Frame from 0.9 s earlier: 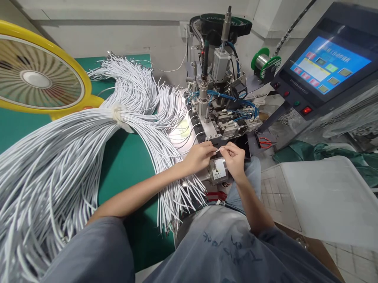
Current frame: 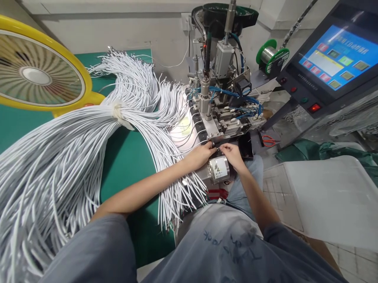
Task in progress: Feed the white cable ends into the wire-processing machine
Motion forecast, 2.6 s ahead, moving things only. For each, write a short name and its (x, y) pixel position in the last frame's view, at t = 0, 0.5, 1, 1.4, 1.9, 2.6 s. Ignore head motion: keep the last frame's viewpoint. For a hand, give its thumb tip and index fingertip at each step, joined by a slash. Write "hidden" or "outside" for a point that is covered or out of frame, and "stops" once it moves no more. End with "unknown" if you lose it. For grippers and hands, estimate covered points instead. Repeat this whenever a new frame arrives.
single white cable: (217, 149) (217, 149) (217, 149) (217, 149) (211, 149) (197, 146)
left hand: (208, 151)/(214, 150) (209, 152)/(214, 150) (209, 151)/(215, 150) (208, 152)/(214, 150) (200, 151)/(202, 154) (181, 108)/(176, 99)
right hand: (220, 147)/(219, 149) (220, 148)/(220, 150) (220, 148)/(220, 150) (219, 146)/(219, 148) (224, 145)/(226, 152) (214, 157)/(213, 163)

